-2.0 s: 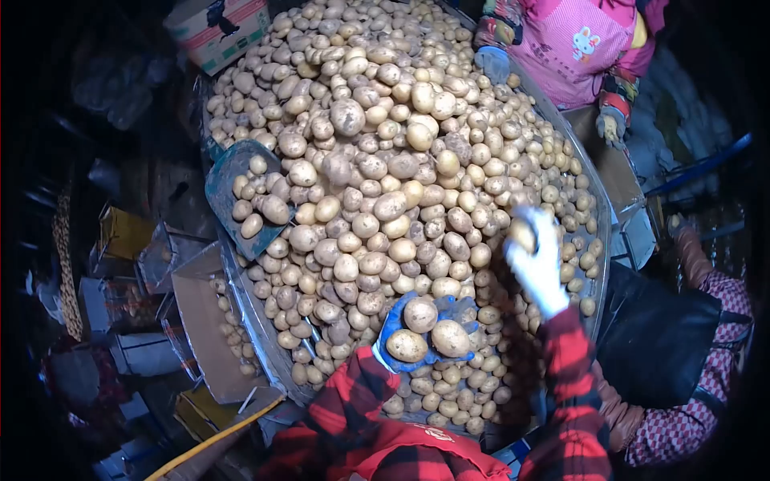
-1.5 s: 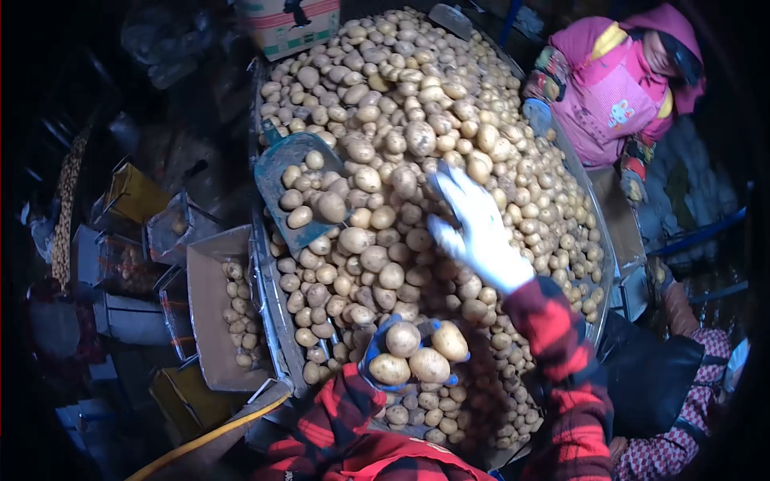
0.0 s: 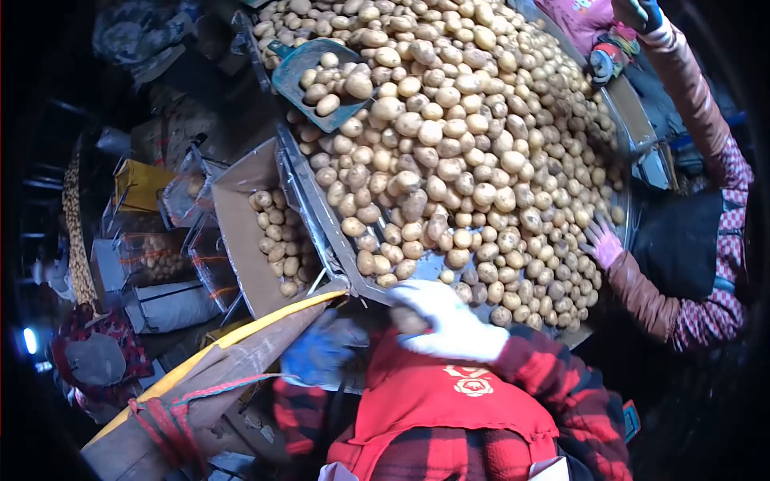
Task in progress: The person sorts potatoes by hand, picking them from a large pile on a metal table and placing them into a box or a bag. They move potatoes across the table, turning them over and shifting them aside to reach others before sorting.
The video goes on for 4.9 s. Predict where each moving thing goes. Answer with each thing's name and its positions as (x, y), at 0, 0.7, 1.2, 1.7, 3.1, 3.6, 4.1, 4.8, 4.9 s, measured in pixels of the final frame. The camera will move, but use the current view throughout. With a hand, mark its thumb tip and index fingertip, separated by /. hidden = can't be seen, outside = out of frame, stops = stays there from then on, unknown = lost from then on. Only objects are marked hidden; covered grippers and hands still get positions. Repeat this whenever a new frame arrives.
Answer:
dark brown potato: (408, 319) (463, 297) hidden hidden hidden hidden hidden hidden hidden
handful of potatoes: hidden hidden hidden (453, 273) (467, 249) (440, 274) (255, 297) (261, 253) (264, 260)
left hand: (294, 314)/(325, 309) (214, 300)/(223, 293) (388, 302)/(413, 308) (461, 264)/(457, 243) (441, 223)/(474, 228) (410, 250)/(450, 251) (238, 293)/(242, 278) (240, 247)/(263, 237) (238, 257)/(252, 247)
right hand: (408, 341)/(392, 297) (473, 320)/(473, 298) (479, 266)/(475, 234) (503, 268)/(504, 238) (490, 218)/(480, 198) (515, 236)/(491, 224) (302, 237)/(297, 209) (464, 293)/(459, 276) (468, 298)/(463, 280)

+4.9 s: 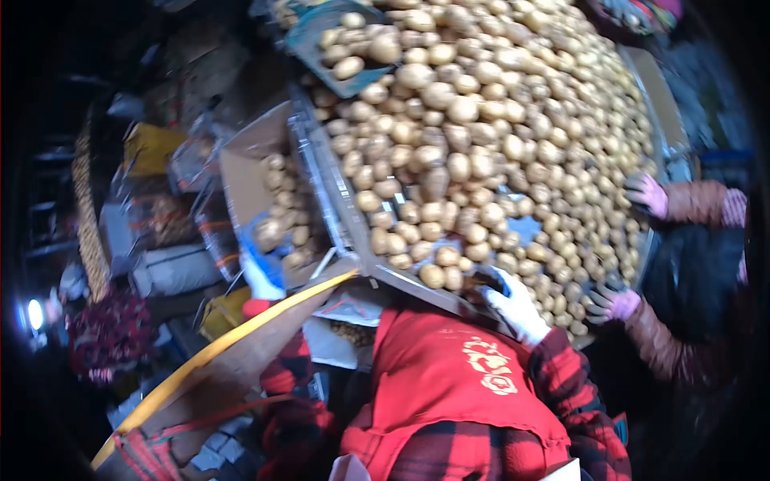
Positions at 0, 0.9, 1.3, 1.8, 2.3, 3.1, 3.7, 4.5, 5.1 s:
handful of potatoes: hidden hidden hidden hidden hidden hidden hidden (507, 211) (518, 231)
left hand: (242, 230)/(258, 218) (445, 284)/(452, 272) (491, 198)/(492, 161) (544, 77)/(557, 57) (499, 23)/outside (541, 203)/(551, 179) (541, 192)/(540, 182) (516, 188)/(518, 194) (515, 188)/(535, 204)
right hand: (483, 292)/(480, 271) (532, 257)/(548, 231) (514, 186)/(532, 148) (527, 109)/(537, 78) (597, 131)/(612, 122) (560, 259)/(579, 232) (561, 146)/(564, 121) (545, 184)/(533, 155) (514, 192)/(518, 162)

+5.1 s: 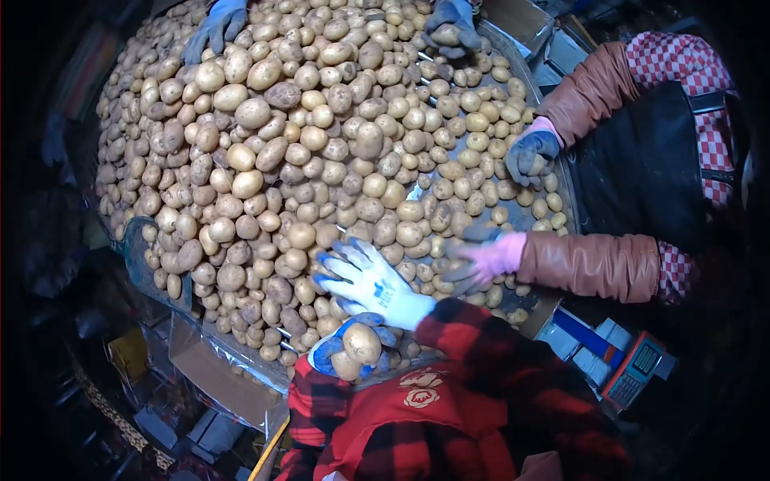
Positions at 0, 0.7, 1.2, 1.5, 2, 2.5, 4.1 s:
handful of potatoes: (356, 350) (367, 328) (350, 343) (335, 371) (350, 354) (356, 351) hidden
yellow potato: hidden hidden (381, 329) (354, 372) (369, 356) (375, 353) hidden
left hand: (327, 318)/(368, 297) (339, 302)/(386, 288) (325, 321)/(370, 300) (320, 342)/(346, 333) (328, 337)/(345, 327) (341, 337)/(351, 328) (312, 417)/(328, 420)
right hand: (340, 305)/(320, 282) (400, 225)/(392, 189) (398, 327)/(373, 292) (364, 329)/(347, 314) (447, 164)/(452, 141) (400, 240)/(396, 207) (395, 292)/(383, 264)

